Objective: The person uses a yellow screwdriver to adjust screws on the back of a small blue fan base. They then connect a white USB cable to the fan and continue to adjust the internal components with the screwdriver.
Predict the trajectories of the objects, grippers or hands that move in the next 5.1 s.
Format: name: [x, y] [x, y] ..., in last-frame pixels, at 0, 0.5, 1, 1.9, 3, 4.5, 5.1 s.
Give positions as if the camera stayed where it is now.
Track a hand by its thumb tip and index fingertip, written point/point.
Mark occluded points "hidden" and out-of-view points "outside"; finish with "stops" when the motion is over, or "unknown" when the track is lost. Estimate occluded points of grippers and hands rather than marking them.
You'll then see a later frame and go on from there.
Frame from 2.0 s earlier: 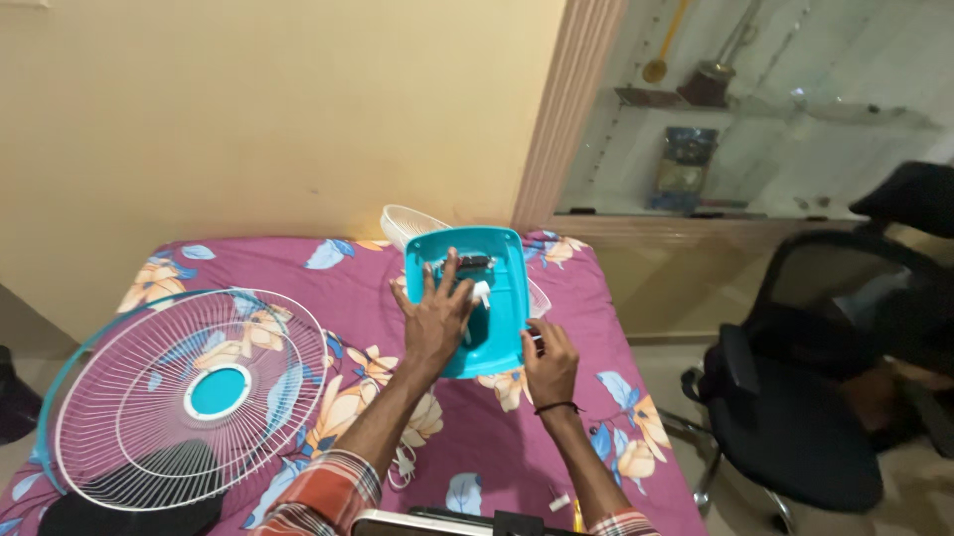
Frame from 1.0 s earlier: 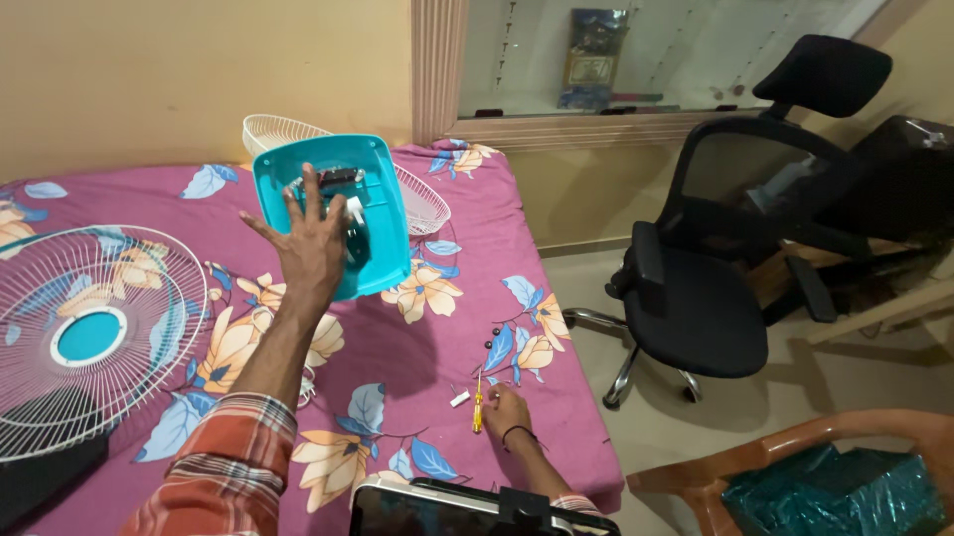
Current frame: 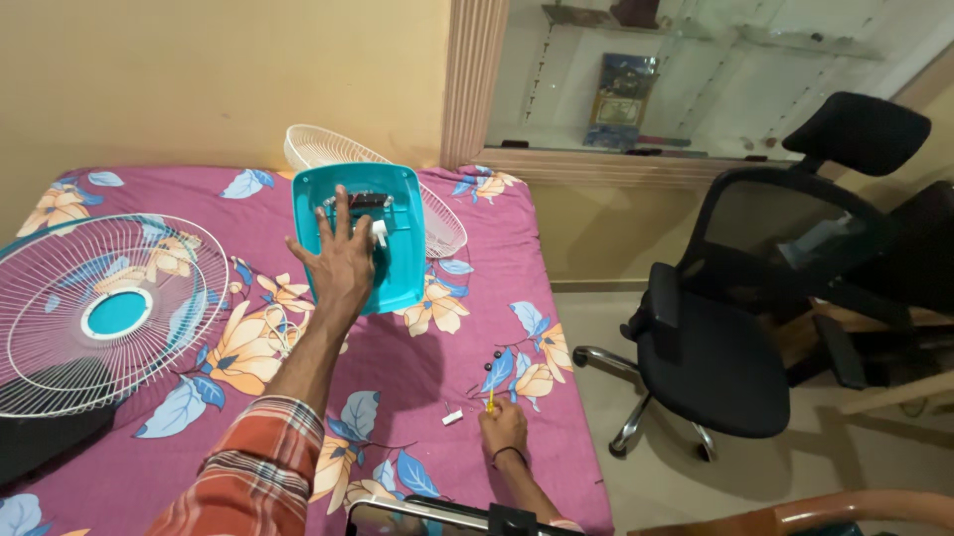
yellow screwdriver: [490, 402] [479, 345] [424, 263] [414, 236] [378, 231] [365, 233] [363, 232]
blue fan base: [361, 238] [366, 234] [358, 228] [352, 220] [342, 215] stops
left hand: [369, 235]/[367, 222] [373, 233]/[370, 222] [359, 228]/[358, 218] [354, 220]/[351, 205] [351, 218]/[336, 201] stops
right hand: [486, 413]/[492, 401] [475, 354]/[479, 338] [421, 267]/[431, 263] [409, 236]/[417, 232] [392, 244]/[397, 231] [369, 250]/[374, 235] [369, 250]/[374, 234]

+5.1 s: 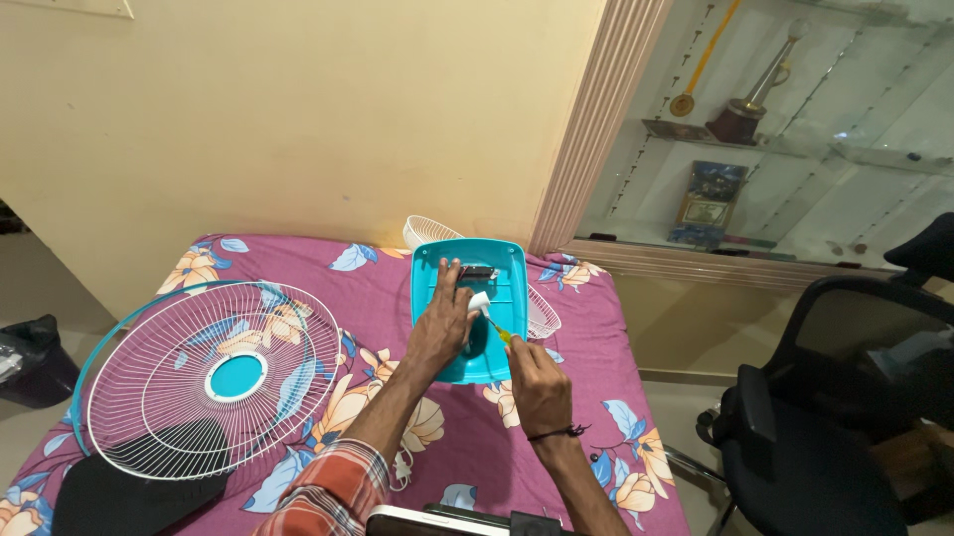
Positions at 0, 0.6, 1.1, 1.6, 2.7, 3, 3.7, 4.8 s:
right hand: [506, 351]/[512, 336] [501, 343]/[512, 335] [507, 332]/[520, 353] [526, 346]/[532, 330] [501, 336]/[508, 334] [490, 328]/[505, 345] [509, 350]/[517, 340] [496, 355]/[503, 340]

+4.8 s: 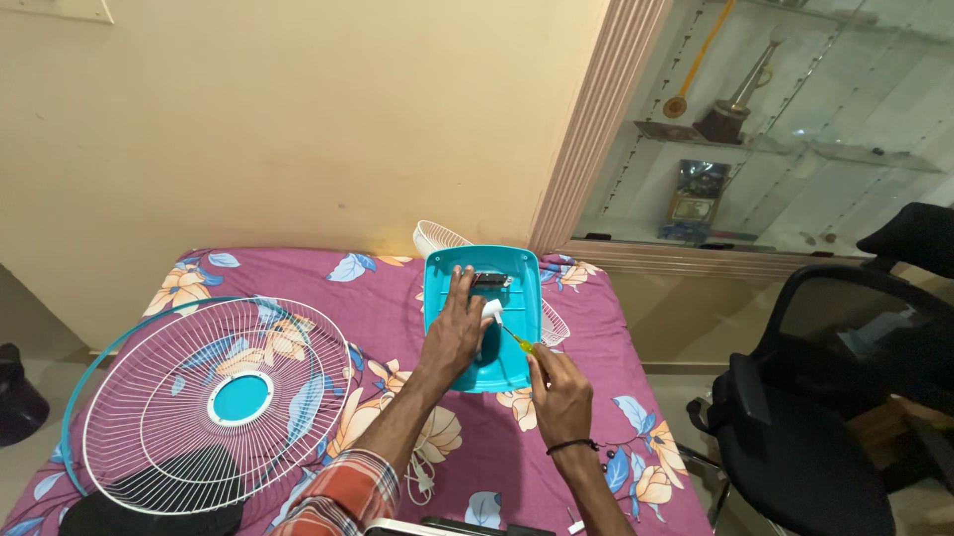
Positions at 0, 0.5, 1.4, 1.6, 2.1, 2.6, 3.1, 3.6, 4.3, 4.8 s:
right hand: [530, 359]/[535, 343] [529, 359]/[534, 343] [513, 358]/[520, 350] [516, 356]/[523, 347] [516, 356]/[522, 342] [515, 355]/[521, 339] [514, 348]/[525, 340] [523, 332]/[531, 350] [532, 356]/[536, 342] [527, 360]/[530, 344]

